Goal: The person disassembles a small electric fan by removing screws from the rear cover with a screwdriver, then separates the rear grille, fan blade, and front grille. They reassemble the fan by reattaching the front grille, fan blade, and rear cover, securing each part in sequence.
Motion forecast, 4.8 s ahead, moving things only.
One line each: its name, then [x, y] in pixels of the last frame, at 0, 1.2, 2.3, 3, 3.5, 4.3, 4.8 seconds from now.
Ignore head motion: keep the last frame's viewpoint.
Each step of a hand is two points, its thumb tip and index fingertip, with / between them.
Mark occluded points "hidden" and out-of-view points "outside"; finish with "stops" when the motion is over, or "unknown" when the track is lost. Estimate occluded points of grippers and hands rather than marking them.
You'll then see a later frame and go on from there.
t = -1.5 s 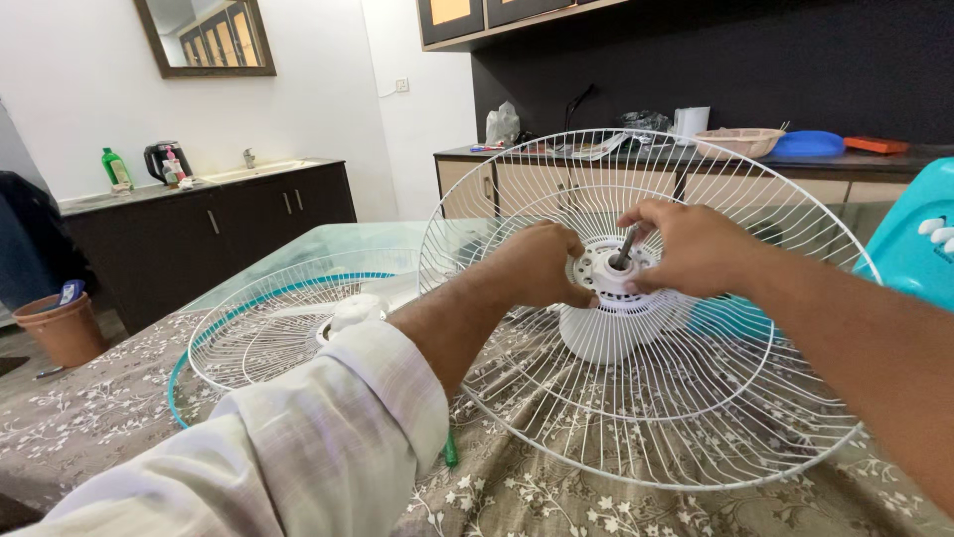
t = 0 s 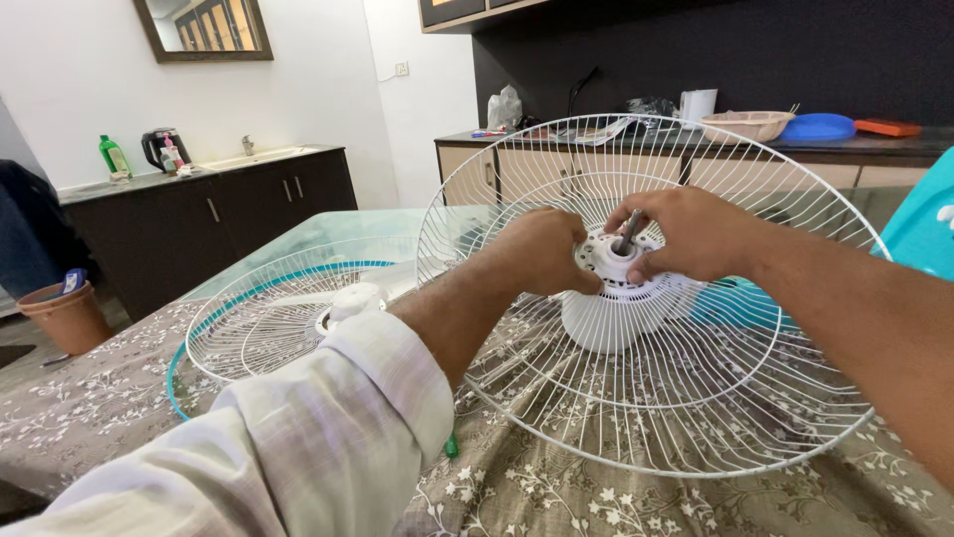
left hand: [596, 295]/[574, 244] [598, 295]/[575, 252] [586, 284]/[573, 241] [433, 268]/[435, 251] [440, 287]/[437, 255] [443, 281]/[445, 250] [446, 277]/[440, 251]
right hand: [628, 286]/[618, 232] [634, 285]/[641, 247] [658, 264]/[665, 229] [636, 283]/[649, 248] [613, 295]/[611, 243] [602, 285]/[615, 240] [585, 259]/[641, 264]

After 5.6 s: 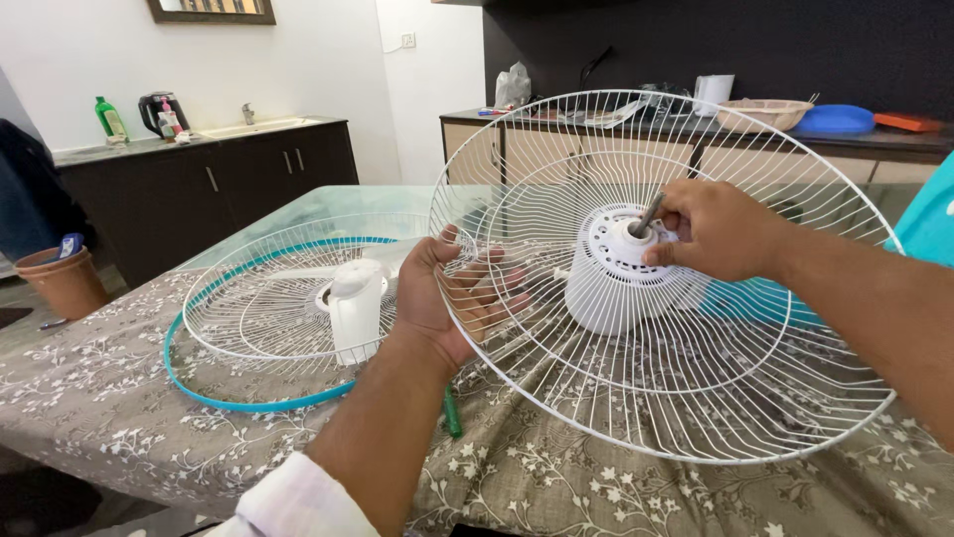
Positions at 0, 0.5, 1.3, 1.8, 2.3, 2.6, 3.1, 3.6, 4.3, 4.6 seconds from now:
white wire rear fan grille: [644, 264] [640, 264] [643, 264] [658, 221] stops
turquoise fan body with white motor: [760, 303] [760, 303] [760, 303] [776, 258] [765, 263] [776, 263] [790, 265] [800, 253] [806, 246] [807, 247]
white plastic lock nut: [635, 236] [631, 234] [649, 220] stops
left hand: [455, 249]/[460, 225] [456, 253]/[454, 231] [452, 238]/[452, 233] [491, 225]/[475, 192] [484, 238]/[479, 221] [486, 245]/[476, 227] [476, 259]/[485, 247] [480, 262]/[478, 250] [491, 271]/[486, 255] [495, 273]/[470, 255]
right hand: [642, 267]/[661, 232] [609, 254]/[663, 250] [845, 277]/[823, 296] [819, 258]/[818, 269] [810, 272]/[817, 281] [897, 272]/[923, 276] [900, 291]/[921, 288] [927, 319]/[949, 312] [951, 346]/outside [928, 315]/[932, 314]

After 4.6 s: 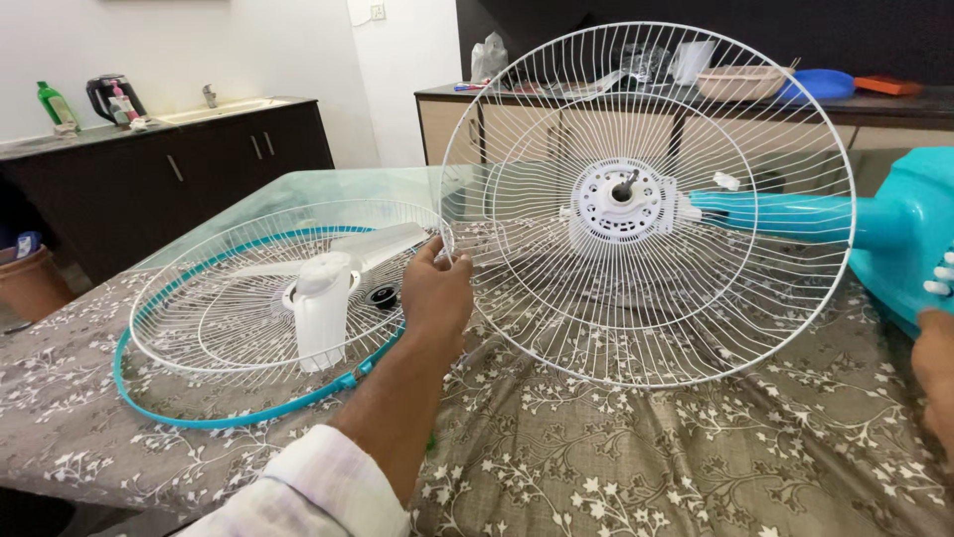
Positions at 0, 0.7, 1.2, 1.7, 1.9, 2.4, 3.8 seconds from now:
turquoise fan body with white motor: [790, 216] [813, 220] stops
translucent white fan blade: [324, 274] [324, 274] [329, 266] [348, 87] [547, 105] [644, 173] [621, 178]
black blade cap: [385, 297] [385, 297] [380, 289] [422, 178] [564, 239] [632, 282] [640, 160]
left hand: [467, 257]/[441, 238] [382, 298]/[349, 264] [389, 306]/[372, 302] [437, 206]/[431, 180] [555, 258]/[571, 226] [612, 302]/[633, 280] [641, 268]/[564, 192]
right hand: [908, 279]/[911, 278] [640, 353]/[660, 335] [644, 362]/[655, 358] [656, 355]/[669, 340] [681, 341]/[716, 306] [677, 334]/[724, 276] [631, 195]/[646, 147]

